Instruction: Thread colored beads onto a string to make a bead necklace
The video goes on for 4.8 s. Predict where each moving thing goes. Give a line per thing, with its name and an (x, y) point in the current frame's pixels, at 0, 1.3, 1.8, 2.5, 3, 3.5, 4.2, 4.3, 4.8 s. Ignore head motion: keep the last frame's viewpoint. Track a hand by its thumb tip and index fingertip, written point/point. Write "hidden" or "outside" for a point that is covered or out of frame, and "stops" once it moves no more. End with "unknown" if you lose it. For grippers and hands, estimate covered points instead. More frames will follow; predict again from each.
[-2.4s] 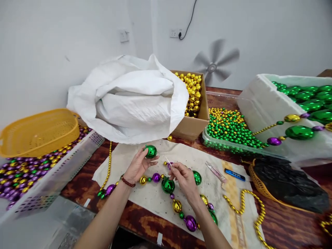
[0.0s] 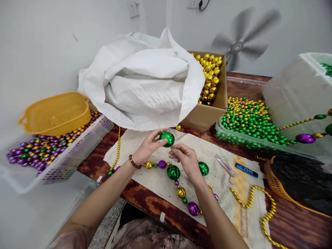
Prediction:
large green bead: (167, 139) (169, 151) (168, 153) (168, 152) (159, 142) (166, 148) (171, 149) stops
small purple bead: hidden (149, 132) (146, 132) (148, 132) hidden hidden (177, 141) hidden hidden
long beading needle: hidden (160, 141) (158, 143) (158, 143) (172, 133) (191, 121) (209, 115) (200, 119) (189, 126)
left hand: (167, 139)/(168, 129) (148, 132)/(151, 129) (145, 130)/(148, 131) (147, 131)/(148, 131) (155, 128)/(159, 130) (176, 140)/(177, 143) (179, 136)/(179, 138) (180, 132)/(180, 132) (181, 125)/(175, 122)
right hand: (172, 148)/(171, 150) (175, 156)/(175, 161) (174, 158)/(174, 163) (174, 157)/(173, 161) (164, 147)/(163, 150) (185, 125)/(183, 127) (195, 131)/(191, 131) (190, 136)/(185, 136) (185, 141)/(180, 138)

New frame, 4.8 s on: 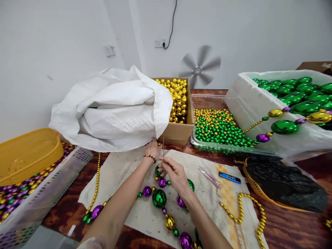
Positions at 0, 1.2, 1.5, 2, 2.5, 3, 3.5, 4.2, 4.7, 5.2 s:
medium gold bead: hidden (119, 156) (111, 156) (106, 157) (105, 161) (102, 163) (98, 163) (100, 163) (112, 168) (124, 167)
long beading needle: (163, 147) (134, 162) (131, 173) (128, 172) (125, 173) (124, 175) (125, 177) (125, 176) (125, 174) (118, 156)
multicolored bead necklace on string: (159, 199) (153, 203) (150, 205) (149, 205) (148, 207) (148, 207) (150, 206) (150, 206) (148, 206) (146, 205)
left hand: (162, 144)/(157, 142) (116, 155)/(120, 151) (106, 156)/(110, 152) (103, 158)/(107, 152) (101, 162)/(106, 155) (99, 163)/(103, 157) (94, 163)/(98, 157) (96, 164)/(100, 157) (109, 169)/(114, 161) (12, 199)/(23, 195)
right hand: (162, 163)/(158, 160) (143, 175)/(141, 176) (138, 180)/(136, 184) (136, 181)/(134, 183) (131, 179)/(129, 182) (131, 181)/(129, 184) (133, 183)/(132, 186) (134, 183)/(133, 186) (128, 177)/(126, 180) (126, 177)/(129, 176)

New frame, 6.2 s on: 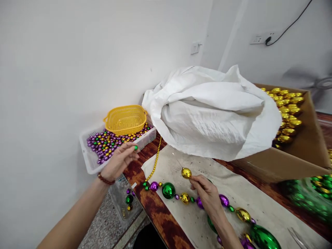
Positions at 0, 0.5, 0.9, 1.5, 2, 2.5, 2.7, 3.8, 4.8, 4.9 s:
small green bead: (136, 148) (167, 153) (172, 154) hidden hidden hidden hidden (185, 170) stops
long beading needle: (178, 162) (179, 167) (178, 164) (201, 158) (226, 151) outside outside hidden hidden hidden
multicolored bead necklace on string: (213, 223) (213, 222) (213, 222) (218, 220) (219, 220) (220, 222) (219, 222) (217, 221) (216, 216) (216, 215)
left hand: (134, 147)/(135, 145) (167, 153)/(171, 151) (173, 153)/(174, 152) (205, 162)/(204, 170) (207, 166)/(207, 172) (223, 175)/(224, 181) (208, 171)/(210, 175) (172, 158)/(175, 158) unknown
right hand: (191, 179)/(188, 181) (194, 184)/(189, 185) (192, 180)/(189, 180) (209, 154)/(207, 157) (218, 154)/(216, 157) outside (328, 156)/(322, 160) (248, 191)/(247, 194) (171, 151)/(171, 141) (174, 144)/(177, 131)

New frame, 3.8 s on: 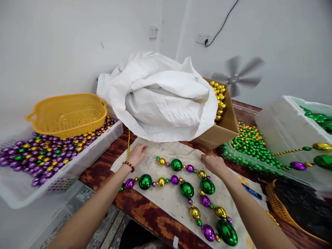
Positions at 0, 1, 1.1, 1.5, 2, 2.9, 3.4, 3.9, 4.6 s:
right hand: (203, 160)/(203, 162) (143, 144)/(141, 134) (145, 136)/(146, 122) (142, 144)/(129, 140) (167, 142)/(166, 145) (180, 147)/(176, 144) (181, 155)/(179, 157) (171, 146)/(169, 148) (164, 153)/(164, 152)

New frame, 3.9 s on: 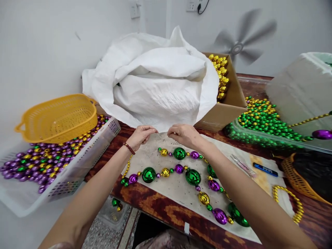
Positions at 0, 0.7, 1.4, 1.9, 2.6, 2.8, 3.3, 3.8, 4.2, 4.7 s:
pink thread snips: (242, 165) (242, 165) (243, 163) (242, 149) (165, 138) (166, 138) (227, 157) (231, 158) stops
left hand: (158, 129)/(157, 133) (157, 140)/(156, 143) (157, 137)/(157, 140) (156, 138)/(154, 141) (153, 135)/(152, 139) (153, 136)/(151, 140) (149, 143)/(149, 147) (149, 145)/(150, 149) (155, 145)/(158, 142) (157, 146)/(156, 149)
right hand: (169, 134)/(168, 137) (163, 143)/(163, 142) (249, 165)/(248, 167) (244, 158)/(238, 155) (171, 143)/(168, 140) (173, 141)/(170, 140) (227, 158)/(226, 156) (158, 147)/(158, 150) (158, 145)/(160, 149) (161, 145)/(163, 148)

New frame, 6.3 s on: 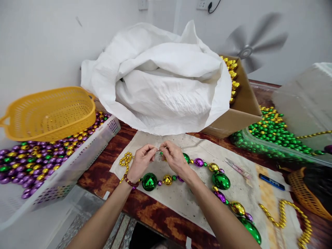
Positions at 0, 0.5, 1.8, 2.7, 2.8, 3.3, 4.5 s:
multicolored bead necklace on string: (193, 187) (194, 186) (199, 186) (202, 186) stops
pink thread snips: (239, 169) (239, 169) (239, 169) (239, 169) (239, 169) (239, 169) (240, 155)
left hand: (158, 149)/(157, 153) (159, 151)/(156, 155) (160, 149)/(159, 155) (169, 154)/(168, 157) (169, 155)/(168, 158) (168, 153)/(166, 155) (164, 150)/(164, 151)
right hand: (161, 148)/(161, 152) (158, 148)/(156, 151) (162, 150)/(160, 153) (171, 148)/(168, 151) (171, 149)/(170, 153) (173, 146)/(172, 153) (239, 164)/(235, 159)

